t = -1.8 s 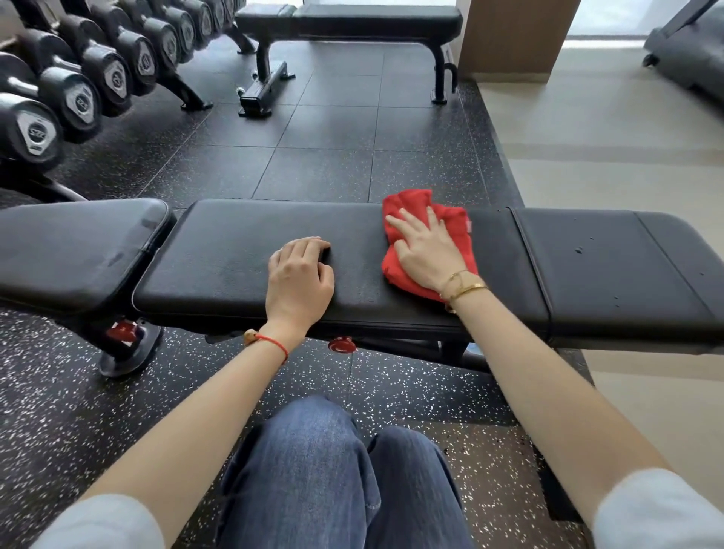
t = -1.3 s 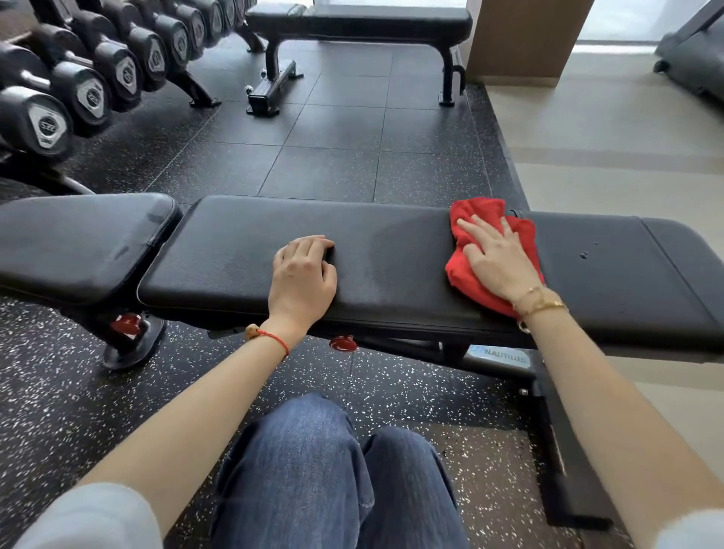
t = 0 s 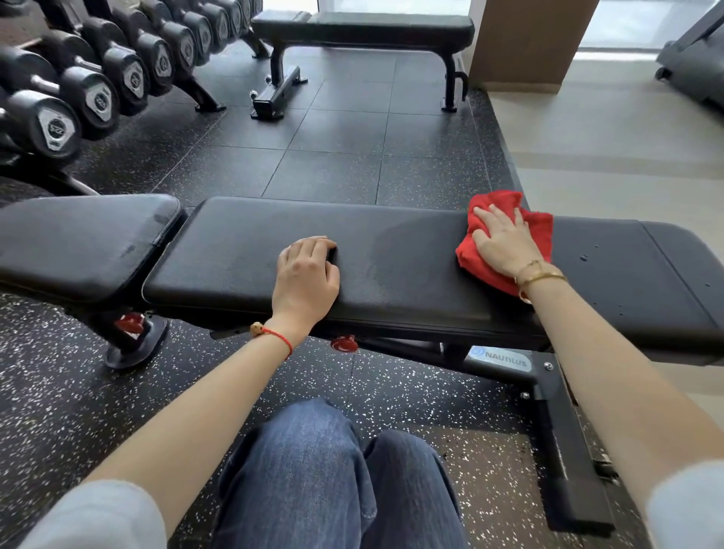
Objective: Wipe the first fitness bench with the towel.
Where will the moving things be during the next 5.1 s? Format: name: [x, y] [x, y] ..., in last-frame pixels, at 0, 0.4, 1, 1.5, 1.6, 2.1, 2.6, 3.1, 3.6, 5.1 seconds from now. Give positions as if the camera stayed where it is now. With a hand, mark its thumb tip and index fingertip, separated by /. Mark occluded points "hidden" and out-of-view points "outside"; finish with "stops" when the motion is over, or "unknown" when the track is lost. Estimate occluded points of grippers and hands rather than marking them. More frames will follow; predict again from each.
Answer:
red towel: [505, 241] [456, 273] [433, 262] [521, 283] [531, 286] [570, 264] [601, 292] [587, 310] [569, 287] [640, 275]
left hand: [326, 264]/[330, 247] [326, 264]/[331, 248] [327, 264]/[331, 250] [326, 262]/[332, 247] [330, 258]/[338, 245] [432, 276]/[441, 258] [500, 268]/[503, 247] [499, 278]/[495, 257] [500, 277]/[495, 256] [510, 275]/[507, 260]
right hand: [479, 232]/[478, 210] [429, 275]/[416, 244] [405, 261]/[393, 234] [504, 274]/[493, 250] [515, 272]/[506, 249] [547, 255]/[541, 230] [575, 272]/[576, 246] [567, 288]/[564, 260] [546, 278]/[538, 246] [617, 264]/[602, 235]

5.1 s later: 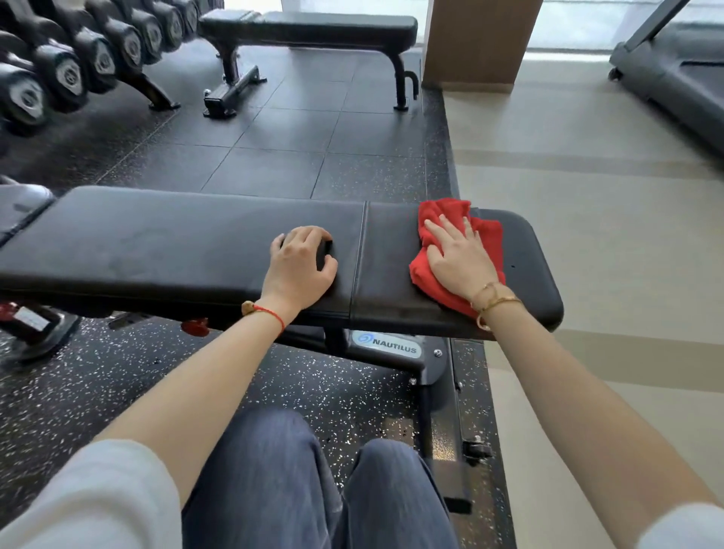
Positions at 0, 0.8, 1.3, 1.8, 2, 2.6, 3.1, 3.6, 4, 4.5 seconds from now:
red towel: [457, 256] [482, 258] [492, 240] [491, 285] [505, 253] [509, 250] [506, 288] [417, 255] [440, 279] [496, 291]
right hand: [433, 245]/[428, 218] [458, 249]/[455, 223] [470, 231]/[463, 210] [469, 276]/[457, 248] [484, 242]/[478, 219] [490, 238]/[483, 217] [486, 276]/[469, 249] [390, 254]/[382, 229] [412, 279]/[407, 251] [476, 283]/[469, 254]

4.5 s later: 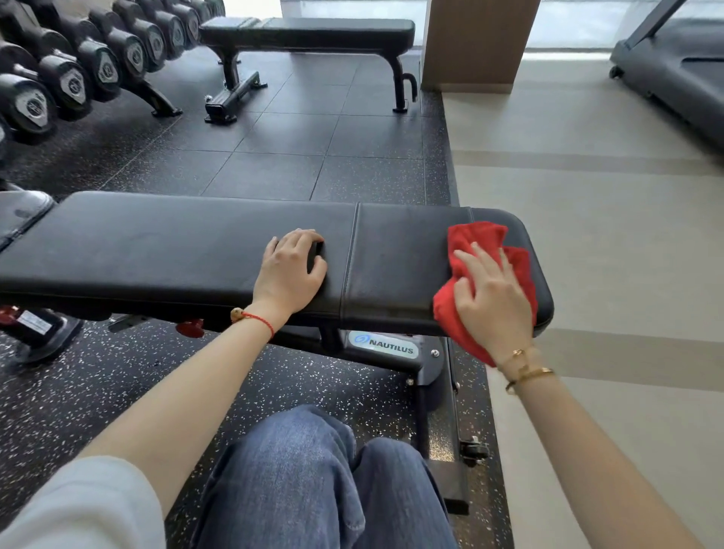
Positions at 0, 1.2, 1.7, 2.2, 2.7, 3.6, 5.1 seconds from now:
red towel: [484, 290] [380, 242] [452, 246] [492, 252] [487, 280] [490, 284] [289, 260]
left hand: [317, 258]/[320, 242] [318, 257]/[319, 241] [319, 258]/[320, 242] [317, 258]/[319, 242] [317, 258]/[320, 243] [317, 257]/[321, 242] [188, 249]/[196, 231]
right hand: [465, 281]/[458, 253] [356, 240]/[347, 216] [425, 239]/[420, 213] [472, 238]/[466, 215] [466, 272]/[452, 244] [473, 275]/[459, 248] [261, 257]/[257, 230]

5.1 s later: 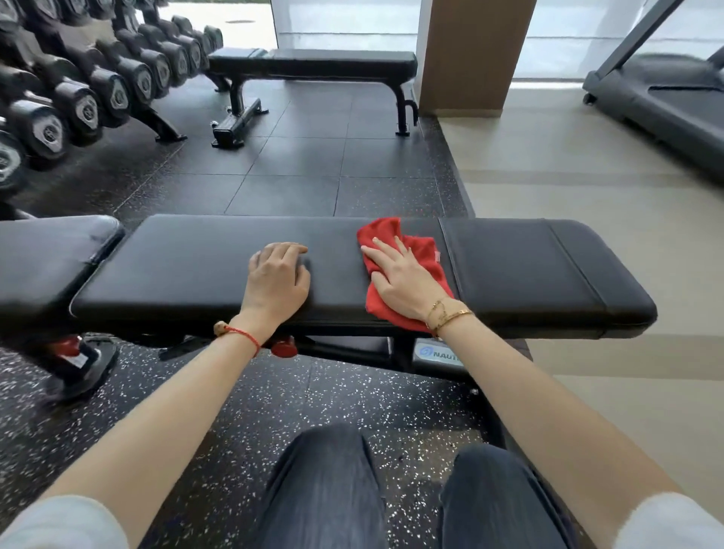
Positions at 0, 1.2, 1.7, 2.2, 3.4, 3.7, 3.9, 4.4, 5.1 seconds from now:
red towel: [403, 274] [397, 247] [344, 261] [347, 256] [376, 261] [419, 262] [383, 252] [406, 250] [385, 256]
left hand: [300, 268]/[302, 249] [283, 267]/[282, 249] [279, 264]/[283, 246] stops
right hand: [377, 272]/[366, 246] [376, 236]/[374, 219] [322, 255]/[309, 236] [323, 253]/[314, 231] [353, 254]/[344, 231] [400, 249]/[393, 228] [360, 245]/[355, 224] [383, 238]/[380, 220] [363, 244]/[357, 225]

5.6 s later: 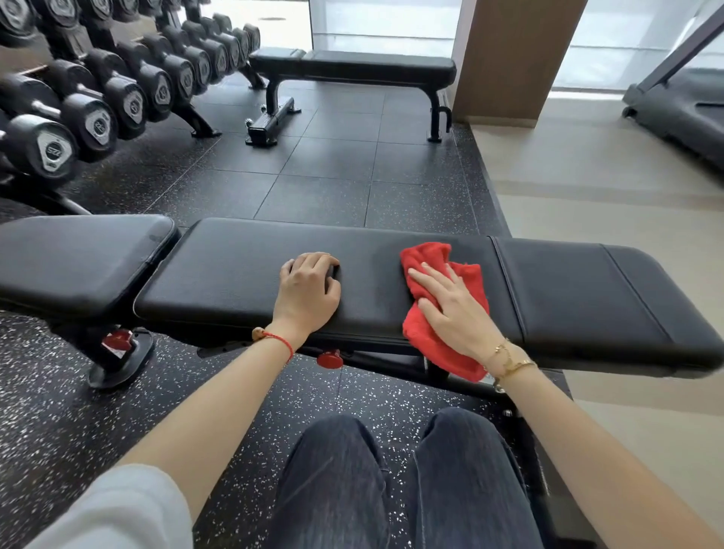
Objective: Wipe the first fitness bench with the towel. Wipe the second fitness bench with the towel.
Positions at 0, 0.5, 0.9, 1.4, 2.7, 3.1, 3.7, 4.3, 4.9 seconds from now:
red towel: [445, 308] [446, 310] [447, 306] [502, 242] hidden hidden outside outside outside
left hand: [329, 280]/[336, 266] [362, 282]/[370, 270] [377, 298]/[385, 283] [394, 206]/[412, 190] unknown
right hand: [420, 297]/[409, 269] [438, 295]/[465, 283] [438, 292]/[465, 269] [499, 217]/[523, 197] unknown

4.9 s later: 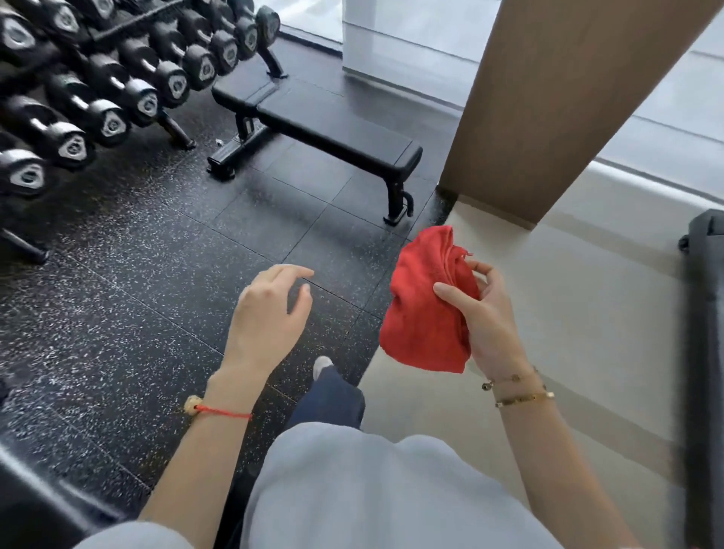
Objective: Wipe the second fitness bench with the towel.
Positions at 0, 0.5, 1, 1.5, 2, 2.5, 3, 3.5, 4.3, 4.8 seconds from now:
red towel: [429, 302] [357, 127] [356, 74] [387, 22] [380, 73] [372, 132] [379, 143] [375, 141] [370, 147] [390, 160]
left hand: [303, 288]/[308, 277] [268, 112]/[273, 108] [290, 42]/[295, 42] outside [344, 56]/[349, 53] [349, 123]/[352, 120] [349, 136]/[351, 132] stops
right hand: [434, 286]/[456, 264] [360, 110]/[380, 102] [360, 60]/[377, 57] [390, 13]/[404, 7] [381, 67]/[394, 64] [372, 127]/[382, 123] [369, 136]/[376, 129] [364, 136]/[369, 128] [363, 144]/[363, 135] [385, 154]/[390, 145]

